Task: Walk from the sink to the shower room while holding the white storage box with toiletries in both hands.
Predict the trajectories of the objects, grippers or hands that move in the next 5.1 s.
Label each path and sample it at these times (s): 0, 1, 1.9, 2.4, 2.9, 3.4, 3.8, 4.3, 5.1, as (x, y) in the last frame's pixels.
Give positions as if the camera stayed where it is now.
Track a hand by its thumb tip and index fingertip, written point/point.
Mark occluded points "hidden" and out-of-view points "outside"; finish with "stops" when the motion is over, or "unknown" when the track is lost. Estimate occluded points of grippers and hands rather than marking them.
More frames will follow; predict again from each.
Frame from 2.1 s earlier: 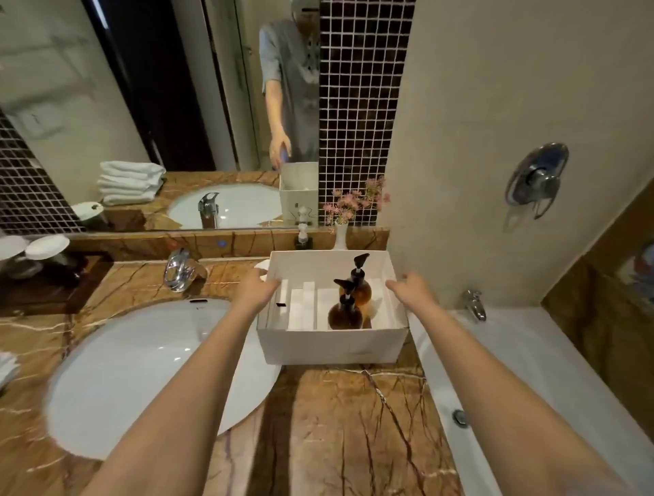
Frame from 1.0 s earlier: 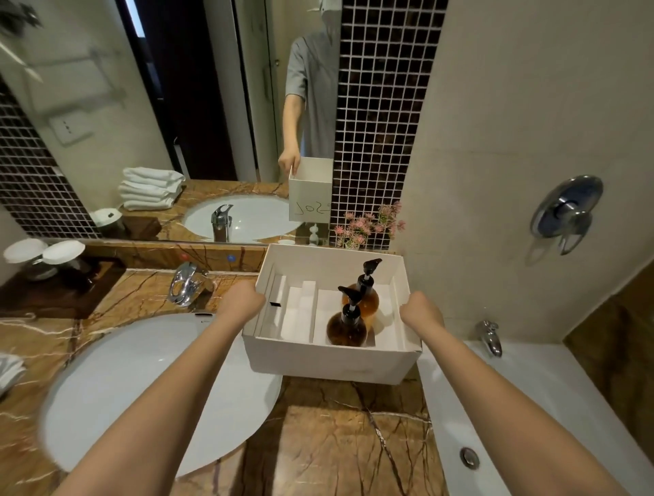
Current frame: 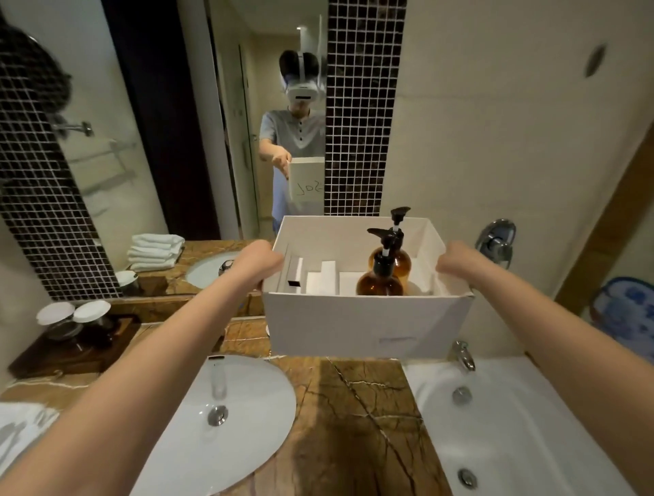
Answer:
white storage box: (365, 288) (632, 383) hidden hidden hidden hidden hidden hidden hidden
amber pump bottle with yellow label: (391, 262) outside hidden hidden hidden hidden hidden hidden hidden
amber pump bottle with white label: (379, 284) outside hidden hidden hidden hidden hidden hidden hidden
left hand: (278, 262)/(273, 266) (481, 299)/(477, 296) outside unknown
right hand: (442, 264)/(446, 262) outside unknown

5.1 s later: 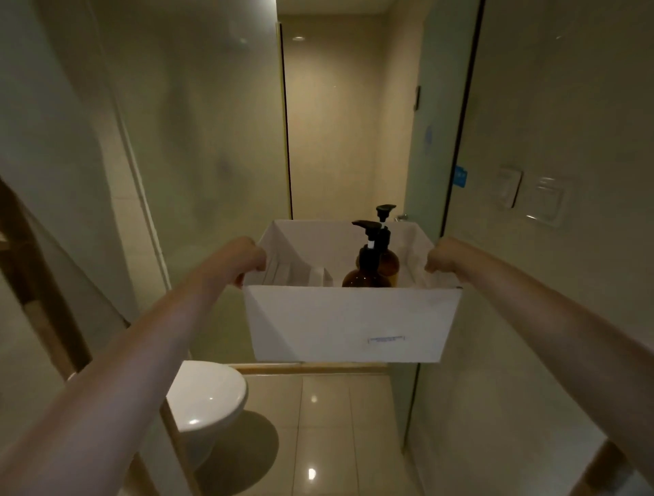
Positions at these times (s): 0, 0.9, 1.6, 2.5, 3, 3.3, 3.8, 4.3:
white storage box: (350, 290) (341, 223) (343, 201) (349, 190) (352, 186) (349, 184) (341, 183) (327, 172)
amber pump bottle with yellow label: (384, 263) (361, 206) (357, 189) (361, 180) (363, 177) (361, 176) (352, 176) (336, 165)
amber pump bottle with white label: (366, 278) (350, 216) (349, 196) (356, 186) (358, 182) (355, 181) (347, 180) (332, 169)
left hand: (258, 268)/(257, 262) (288, 206)/(288, 205) (302, 190)/(303, 190) (318, 180)/(319, 181) (324, 178)/(325, 176) (323, 177)/(324, 176) (317, 176)/(318, 176) (304, 167)/(305, 166)
right hand: (428, 268)/(431, 262) (389, 210)/(392, 209) (379, 194)/(381, 195) (378, 184)/(382, 185) (378, 180)/(381, 181) (375, 178)/(378, 179) (365, 177)/(366, 178) (347, 166)/(348, 167)

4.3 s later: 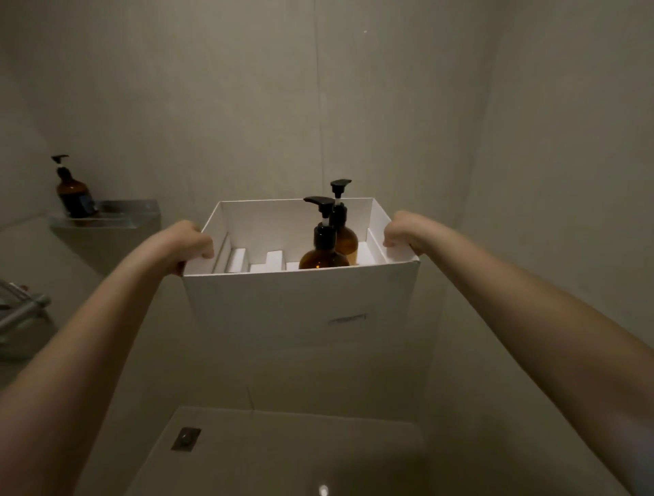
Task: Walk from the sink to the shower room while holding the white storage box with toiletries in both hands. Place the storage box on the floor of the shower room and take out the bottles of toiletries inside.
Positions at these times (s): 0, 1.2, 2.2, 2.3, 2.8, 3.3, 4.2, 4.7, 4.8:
white storage box: (301, 274) (160, 269) (52, 340) (53, 349) (63, 401) (108, 456) outside outside outside
amber pump bottle with yellow label: (343, 242) (178, 233) (64, 303) (63, 314) (72, 368) (118, 429) outside outside outside
amber pump bottle with white label: (324, 260) (178, 246) (78, 319) (78, 328) (91, 381) (134, 441) outside outside outside
left hand: (205, 256)/(203, 254) (61, 292)/(57, 288) outside outside outside outside outside outside outside
right hand: (389, 243)/(391, 239) (208, 221)/(205, 222) (103, 278)/(106, 281) (99, 287)/(103, 289) (108, 338)/(108, 343) (144, 398)/(147, 398) (193, 472)/(197, 472) (201, 490)/(205, 489) (200, 491)/(205, 490)

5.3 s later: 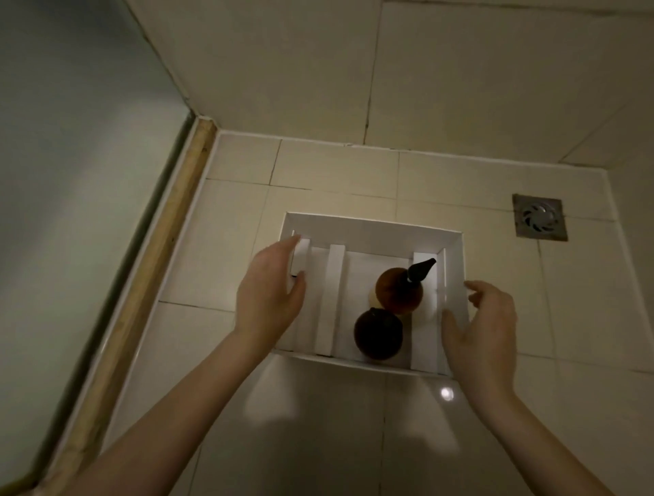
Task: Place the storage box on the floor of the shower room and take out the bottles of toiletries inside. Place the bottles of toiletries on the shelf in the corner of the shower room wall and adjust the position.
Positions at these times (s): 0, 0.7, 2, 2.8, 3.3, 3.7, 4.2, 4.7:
amber pump bottle with yellow label: (399, 290) (403, 289) (361, 261) (327, 18) hidden hidden hidden hidden
amber pump bottle with white label: (378, 333) (380, 334) (400, 314) outside hidden hidden hidden hidden
left hand: (304, 272)/(296, 235) (391, 307)/(421, 281) (373, 284)/(363, 237) (334, 83)/outside unknown
right hand: (444, 310)/(467, 282) (370, 350)/(382, 311) (385, 342)/(389, 286) (631, 63)/outside unknown

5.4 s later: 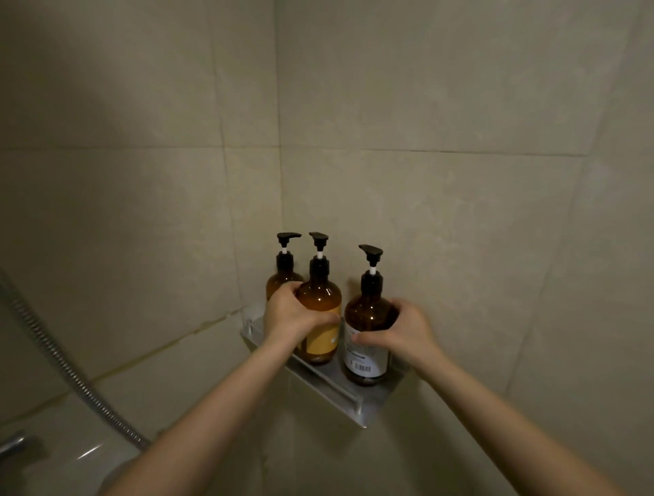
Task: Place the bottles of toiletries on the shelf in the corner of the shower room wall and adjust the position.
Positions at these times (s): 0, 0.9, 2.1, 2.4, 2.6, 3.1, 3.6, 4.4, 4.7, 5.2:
amber pump bottle with yellow label: (319, 314) (320, 321) (288, 324) (288, 324) (287, 325) (294, 324) stops
amber pump bottle with white label: (368, 334) (368, 341) (363, 344) stops
left hand: (342, 315)/(304, 282) (342, 325)/(308, 292) (333, 311)/(314, 292) (326, 314)/(319, 291) (324, 313)/(319, 285) (325, 315)/(321, 290) (322, 318)/(321, 292) (324, 307)/(319, 285) stops
right hand: (349, 339)/(368, 313) (349, 349)/(366, 315) (349, 315)/(391, 308) (360, 323)/(386, 310) (347, 315)/(381, 307) (362, 327)/(386, 306) (358, 330)/(389, 299) (356, 323)/(394, 300) (359, 324)/(396, 300) (358, 325)/(384, 303)

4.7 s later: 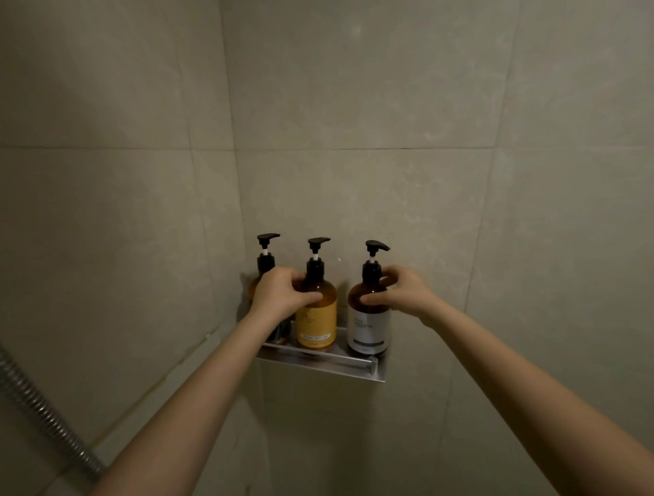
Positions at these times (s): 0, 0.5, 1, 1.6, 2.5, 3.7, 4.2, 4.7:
amber pump bottle with black label: (262, 292) (262, 292) (270, 303) (266, 302) stops
left hand: (322, 294)/(308, 281) (321, 294)/(309, 278) (267, 289)/(245, 258) (280, 281)/(268, 278) (280, 286)/(261, 276) (323, 296)/(308, 268) (367, 304)/(353, 275) (367, 305)/(355, 279)
right hand: (359, 298)/(376, 273) (360, 298)/(369, 277) (359, 300)/(371, 277) (359, 298)/(370, 277) (359, 299)/(374, 276) (358, 297)/(375, 274) (367, 238)/(365, 240) (366, 245)/(370, 249)

